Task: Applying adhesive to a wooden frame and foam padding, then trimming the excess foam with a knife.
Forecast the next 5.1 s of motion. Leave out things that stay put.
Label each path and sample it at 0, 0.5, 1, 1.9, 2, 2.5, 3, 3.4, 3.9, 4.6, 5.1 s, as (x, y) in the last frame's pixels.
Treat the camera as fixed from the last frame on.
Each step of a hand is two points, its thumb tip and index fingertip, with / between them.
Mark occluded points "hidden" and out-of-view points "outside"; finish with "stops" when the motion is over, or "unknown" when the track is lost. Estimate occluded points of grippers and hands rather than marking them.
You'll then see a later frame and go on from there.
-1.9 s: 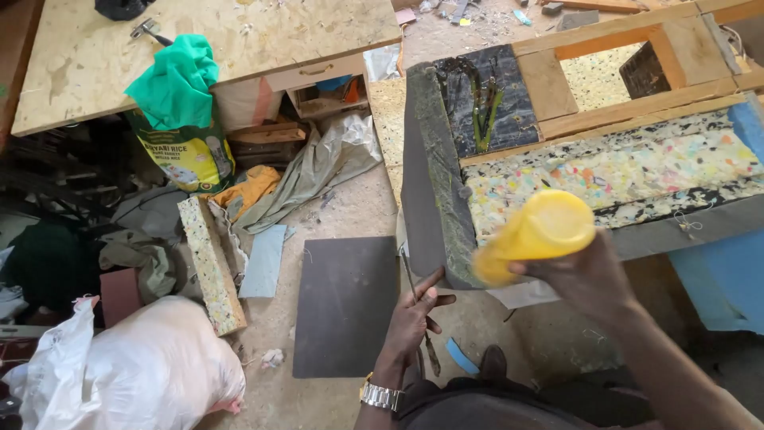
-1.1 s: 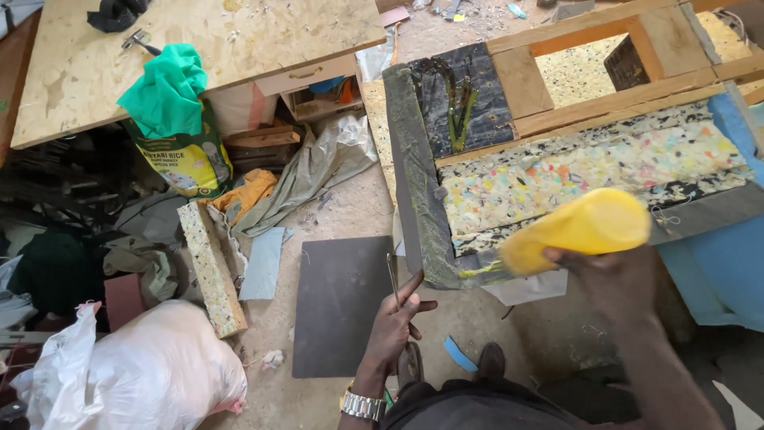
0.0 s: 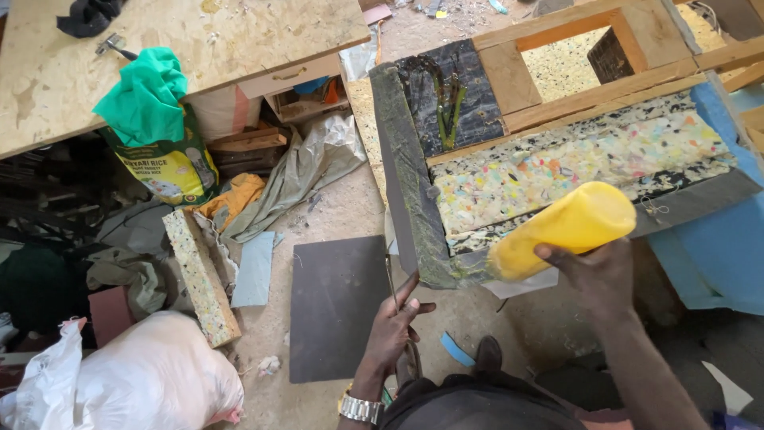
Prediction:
yellow glue bottle: (563, 231) (611, 222) (603, 231) (682, 199) (742, 180) outside outside outside outside outside outside
long thin knife with wrapped handle: (399, 313) (401, 311) (406, 314) (410, 315) (415, 315) (428, 322) (430, 322) (433, 321) (438, 326) (392, 330) (385, 347)
left hand: (420, 297)/(417, 270) (422, 297)/(416, 273) (429, 300)/(418, 275) (430, 304)/(416, 284) (438, 299)/(411, 269) (449, 304)/(418, 279) (452, 300)/(419, 283) (453, 297)/(423, 281) (455, 304)/(426, 282) (404, 306)/(379, 276) (397, 323)/(373, 293)
right hand: (541, 247)/(562, 210) (581, 236)/(619, 205) (578, 248)/(609, 218) (650, 211)/(669, 189) (694, 197)/(723, 184) (722, 200)/(757, 180) outside outside outside outside outside

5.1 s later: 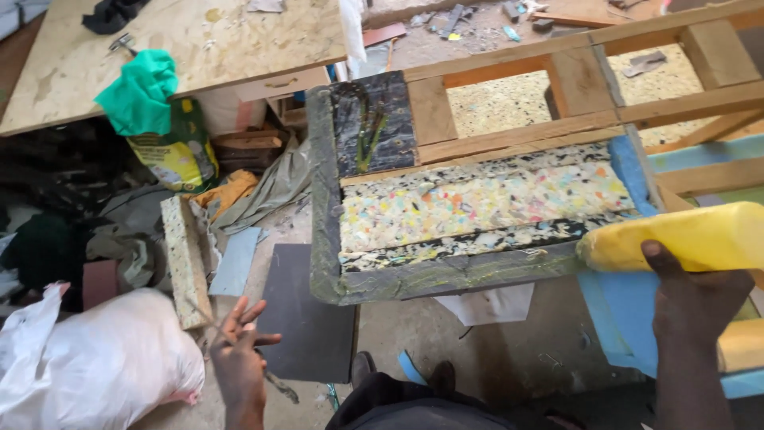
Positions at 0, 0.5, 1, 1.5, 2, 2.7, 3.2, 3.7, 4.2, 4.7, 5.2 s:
yellow glue bottle: (680, 240) (490, 188) (391, 160) (389, 156) (404, 139) (481, 153) (454, 200) (638, 192) (705, 191) (678, 199) (646, 220)
long thin knife with wrapped handle: (239, 349) (247, 347) (255, 263) (262, 199) (273, 204) (290, 213) stops
left hand: (254, 327)/(245, 297) (246, 316)/(243, 288) (256, 220)/(264, 202) (269, 173)/(281, 154) (279, 154)/(291, 132) (302, 195)/(307, 177) (304, 202)/(308, 186) (305, 200)/(312, 184) (308, 204)/(313, 186) stops
right hand: (647, 237)/(695, 223) (463, 212)/(494, 164) (368, 179)/(389, 153) (366, 171)/(389, 158) (380, 149)/(411, 128) (459, 165)/(491, 127) (424, 224)/(449, 178) (606, 196)/(642, 181) (676, 189)/(710, 190) (653, 196)/(692, 186) (607, 221)/(656, 206)

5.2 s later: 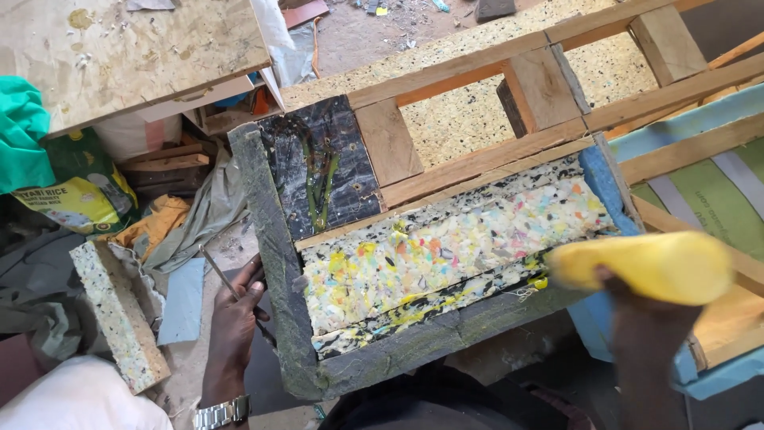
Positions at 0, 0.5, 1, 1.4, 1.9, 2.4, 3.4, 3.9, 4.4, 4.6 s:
yellow glue bottle: (642, 265) (690, 202) (688, 119) (691, 135) (715, 192) (681, 200) (662, 71) (659, 60) outside outside
long thin knife with wrapped handle: (239, 297) (240, 298) (243, 300) (243, 300) (228, 293) (233, 292) (449, 189) (455, 160) (459, 154) (458, 153)
left hand: (260, 289)/(258, 256) (261, 285)/(259, 256) (263, 283)/(258, 256) (259, 294)/(256, 259) (257, 301)/(252, 265) (255, 301)/(259, 265) (476, 178)/(466, 156) (488, 139)/(475, 149) (485, 127)/(476, 139) (486, 130)/(477, 140)
right hand: (601, 267)/(650, 247) (650, 198)/(683, 188) (650, 127)/(690, 104) (664, 144)/(697, 121) (683, 205)/(725, 168) (649, 210)/(678, 220) (629, 94)/(657, 57) (629, 79)/(656, 36) outside outside

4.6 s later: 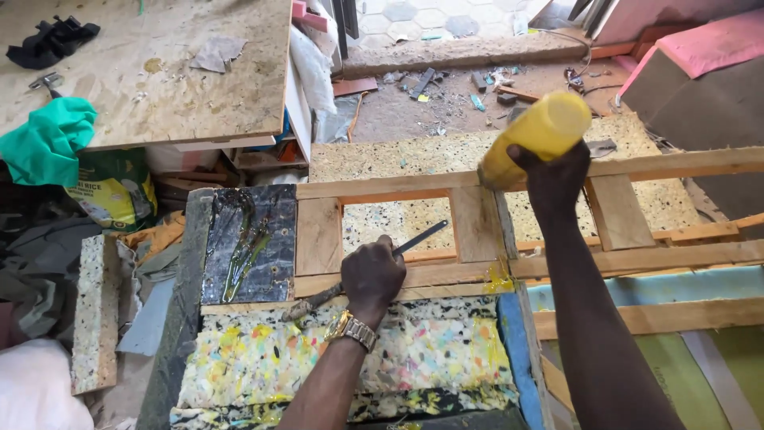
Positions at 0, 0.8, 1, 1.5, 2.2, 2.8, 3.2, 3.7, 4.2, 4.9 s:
yellow glue bottle: (535, 141) (553, 207) (597, 269) (529, 141) (547, 239) (432, 313) (452, 329) (352, 192) (329, 202) (298, 157)
long thin knife with wrapped handle: (366, 269) (367, 271) (365, 271) (368, 270) (366, 269) (366, 269) (316, 255) (61, 409) outside outside
left hand: (396, 255)/(391, 260) (396, 259)/(393, 258) (395, 258)/(395, 259) (396, 258)/(395, 258) (386, 252)/(393, 245) (386, 253)/(392, 253) (325, 234)/(340, 214) (80, 371)/(91, 346) (116, 414)/(138, 399) (121, 406)/(148, 393)
right hand: (504, 151)/(543, 120) (521, 223)/(558, 189) (561, 283)/(607, 249) (498, 148)/(538, 122) (521, 248)/(548, 229) (414, 329)/(438, 288) (428, 347)/(455, 307) (333, 207)/(354, 182) (312, 218)/(330, 187) (293, 165)/(314, 127)

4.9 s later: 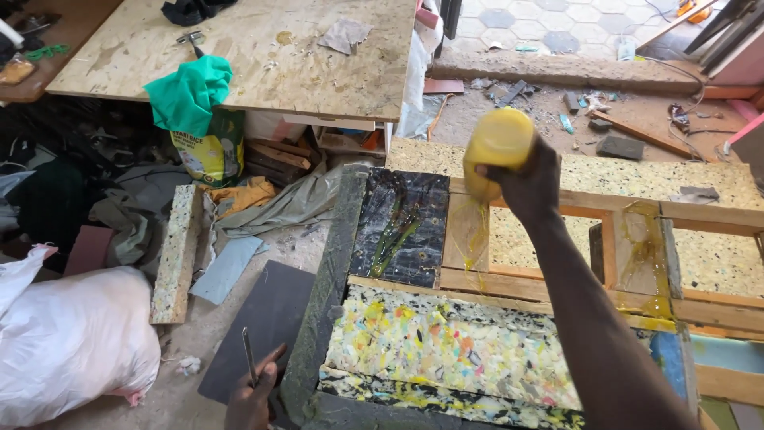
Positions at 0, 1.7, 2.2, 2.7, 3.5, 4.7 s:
yellow glue bottle: (495, 153) (711, 274) (569, 264) (657, 266) (414, 242) (352, 273)
long thin knife with wrapped handle: (255, 385) hidden (245, 365) (249, 390) (256, 374) (274, 323)
right hand: (494, 160)/(519, 127) (679, 274)/(719, 256) (546, 273)/(576, 250) (621, 277)/(654, 256) (401, 265)/(419, 218) (329, 292)/(341, 255)

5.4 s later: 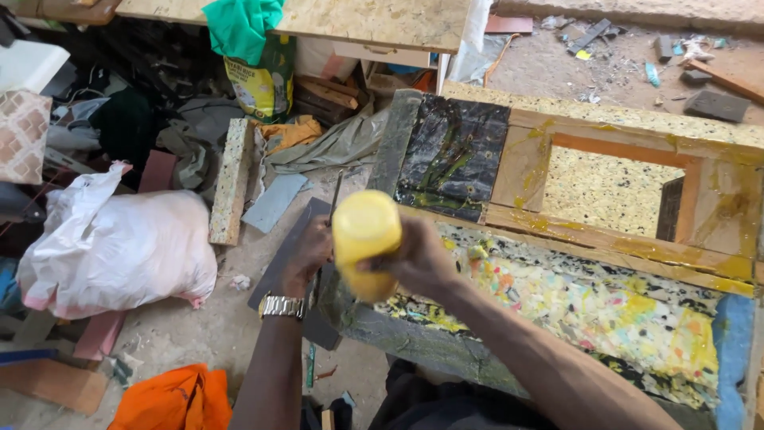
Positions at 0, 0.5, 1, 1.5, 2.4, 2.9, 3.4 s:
yellow glue bottle: (366, 244) (396, 258) (351, 231) (433, 247) (670, 326) (599, 229) (548, 296)
long thin knife with wrapped handle: (325, 242) (331, 235) (327, 236) (322, 236) (300, 317) (303, 316) (280, 309)
left hand: (347, 218)/(356, 229) (352, 211)/(361, 215) (353, 218)/(359, 230) (344, 215)/(357, 216) (318, 295)/(333, 286) (320, 298)/(326, 291) (296, 297)/(325, 291)
right hand: (361, 264)/(367, 228) (386, 283)/(385, 238) (337, 261)/(344, 217) (403, 281)/(424, 233) (629, 332)/(674, 302) (546, 242)/(612, 226) (525, 291)/(566, 285)

